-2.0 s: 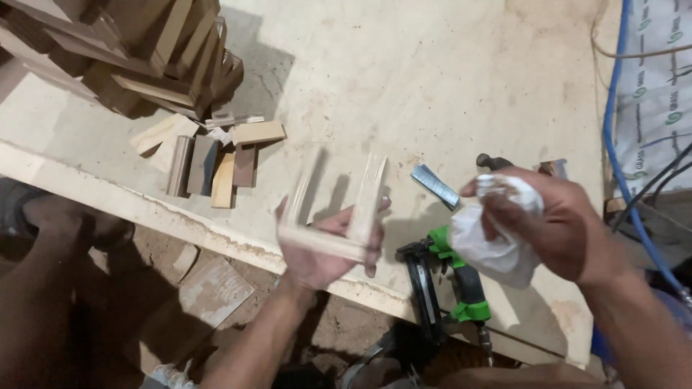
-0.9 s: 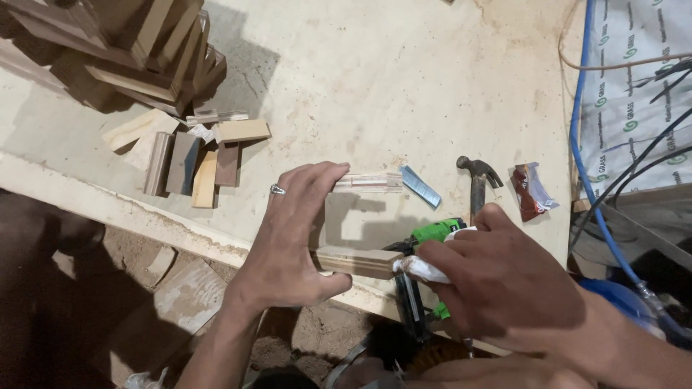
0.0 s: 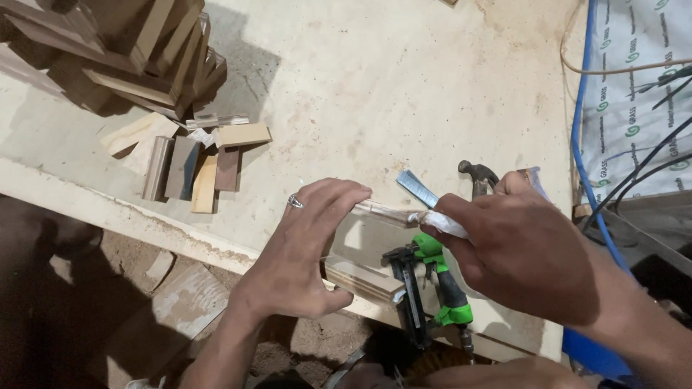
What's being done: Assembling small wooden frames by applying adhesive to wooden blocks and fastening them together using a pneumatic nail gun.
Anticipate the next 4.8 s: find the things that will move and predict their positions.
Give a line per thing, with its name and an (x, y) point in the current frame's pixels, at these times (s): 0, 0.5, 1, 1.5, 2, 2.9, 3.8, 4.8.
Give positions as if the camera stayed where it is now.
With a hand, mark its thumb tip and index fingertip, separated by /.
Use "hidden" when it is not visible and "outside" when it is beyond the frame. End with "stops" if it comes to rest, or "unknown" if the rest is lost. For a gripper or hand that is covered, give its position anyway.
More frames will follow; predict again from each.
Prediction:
U-shaped plywood frame: (357, 246) (288, 199) (279, 195) (282, 194) (351, 192) (370, 198) (339, 200) (354, 252)
white plastic glue bag: (443, 225) (526, 225) (519, 278) (526, 272) stops
left hand: (349, 288)/(368, 195) (227, 213)/(329, 170) (232, 198)/(313, 178) (234, 201)/(314, 180) (313, 200)/(351, 220) (373, 246)/(359, 216) (324, 221)/(324, 190) (345, 233)/(336, 194)
right hand: (432, 235)/(445, 231) (510, 188)/(522, 190) (507, 251)/(527, 254) (525, 226)/(548, 209) (362, 199)/(364, 224) (378, 196)/(382, 230) (410, 202)/(407, 200) (436, 271)/(395, 194)

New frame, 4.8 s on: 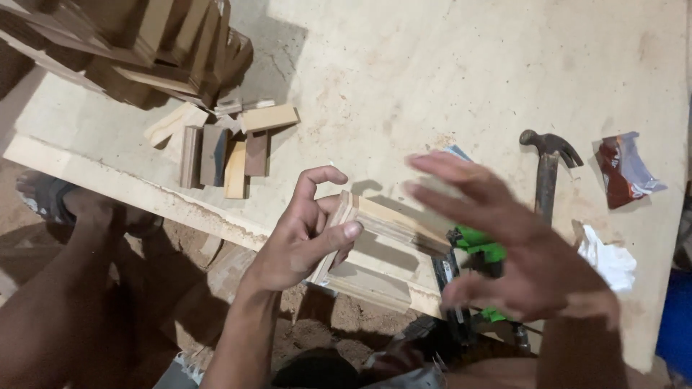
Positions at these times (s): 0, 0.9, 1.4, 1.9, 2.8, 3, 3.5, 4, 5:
U-shaped plywood frame: (368, 251) (359, 291) (360, 287) (370, 239) (361, 194) (384, 190) (386, 201) (382, 215) (392, 222)
yellowish wooden block: (235, 170) (235, 170) (235, 170) (235, 170) (235, 170) (235, 170) (213, 155) (314, 173) (390, 208)
left hand: (357, 230)/(349, 186) (357, 259)/(366, 213) (351, 258)/(358, 207) (369, 262)/(372, 196) (334, 214)/(321, 170) (252, 173)/(226, 165) (179, 178)/(211, 168) (308, 209)/(299, 169) (368, 230)/(382, 191)
right hand: (450, 287)/(407, 189) (435, 291)/(365, 232) (454, 279)/(395, 238) (401, 266)/(396, 244) (368, 216)/(379, 190) (380, 222)/(399, 210) (381, 234)/(395, 206) (401, 238)/(395, 204) (406, 231)/(413, 195)

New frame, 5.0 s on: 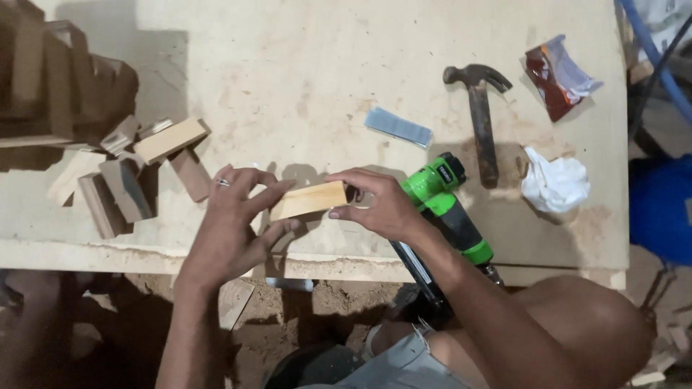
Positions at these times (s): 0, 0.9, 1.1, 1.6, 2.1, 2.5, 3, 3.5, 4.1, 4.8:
U-shaped plywood frame: (314, 213) (337, 202) (336, 201) (335, 202) (335, 202) (334, 202) (340, 203) (335, 204) stops
yellowish wooden block: (308, 200) (326, 198) stops
green pneumatic nail gun: (441, 216) (441, 216) (441, 216) (441, 216) (441, 216) (441, 216) (441, 216) (441, 216) (479, 194) (395, 175)
left hand: (291, 230)/(291, 186) (338, 212)/(339, 178) (339, 211)/(337, 180) (339, 212)/(337, 179) (336, 212)/(336, 184) (335, 212)/(338, 183) (340, 215)/(335, 184) (344, 216)/(338, 182) (340, 218)/(335, 189) (347, 216)/(330, 203)
right hand: (332, 217)/(329, 179) (341, 207)/(331, 181) (341, 210)/(330, 180) (340, 209)/(330, 181) (336, 210)/(328, 186) (357, 234)/(346, 167) (560, 177)/(576, 144) (454, 197)/(482, 202) (465, 226)/(469, 209) (422, 231)/(416, 218)

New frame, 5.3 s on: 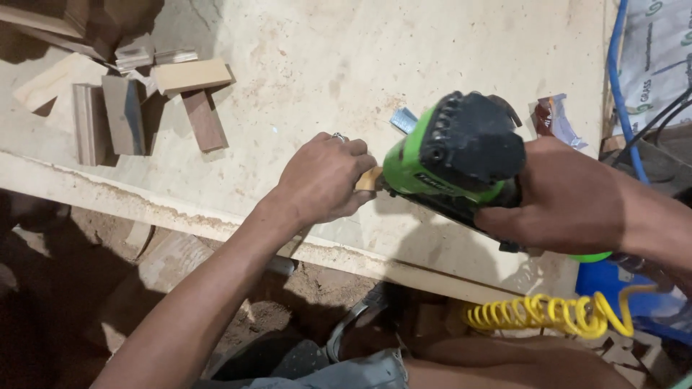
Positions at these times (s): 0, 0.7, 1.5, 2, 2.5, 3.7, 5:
U-shaped plywood frame: (367, 186) (366, 184) (313, 141) (316, 145) (329, 190) (358, 183) (343, 182)
yellowish wooden block: (367, 179) (366, 178) (306, 114) (303, 121) (313, 192) (349, 184) (343, 185)
green pneumatic nail gun: (460, 162) (460, 144) (463, 197) (452, 210) (449, 213) (450, 212) (450, 159)
left hand: (376, 195)/(366, 174) (378, 197)/(368, 171) (286, 100)/(263, 102) (289, 186)/(301, 161) (313, 220)/(306, 197) (365, 185)/(363, 187) (365, 188)/(355, 200)
right hand: (473, 215)/(453, 194) (478, 197)/(463, 180) (457, 208)/(463, 220) (451, 217)/(446, 213) (452, 217)/(448, 219) (452, 218)/(447, 216) (464, 212)/(480, 217)

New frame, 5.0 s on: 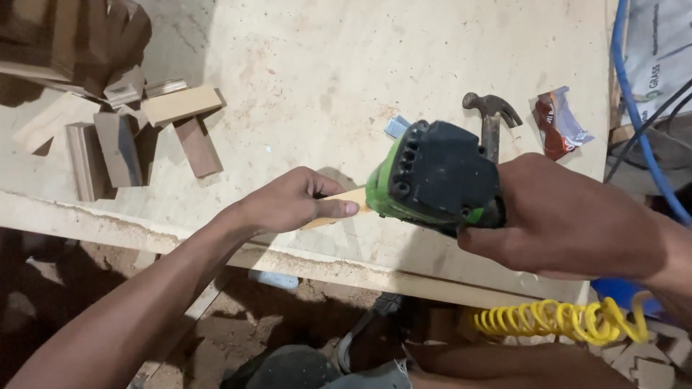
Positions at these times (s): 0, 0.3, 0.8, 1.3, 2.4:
U-shaped plywood frame: (335, 205) (338, 205) (339, 204) (340, 202) (290, 181)
yellowish wooden block: (335, 209) (338, 207) (339, 206) (340, 204) (286, 156)
green pneumatic nail gun: (438, 182) (441, 181) (459, 163) (440, 162) (454, 241)
left hand: (357, 211)/(349, 222) (358, 210)/(346, 223) (358, 208)/(325, 217) (357, 210)/(344, 223) (280, 168)/(256, 148)
right hand: (455, 235)/(473, 239) (460, 240)/(472, 245) (468, 225)/(437, 183) (453, 214)/(440, 204) (465, 241)/(469, 236)

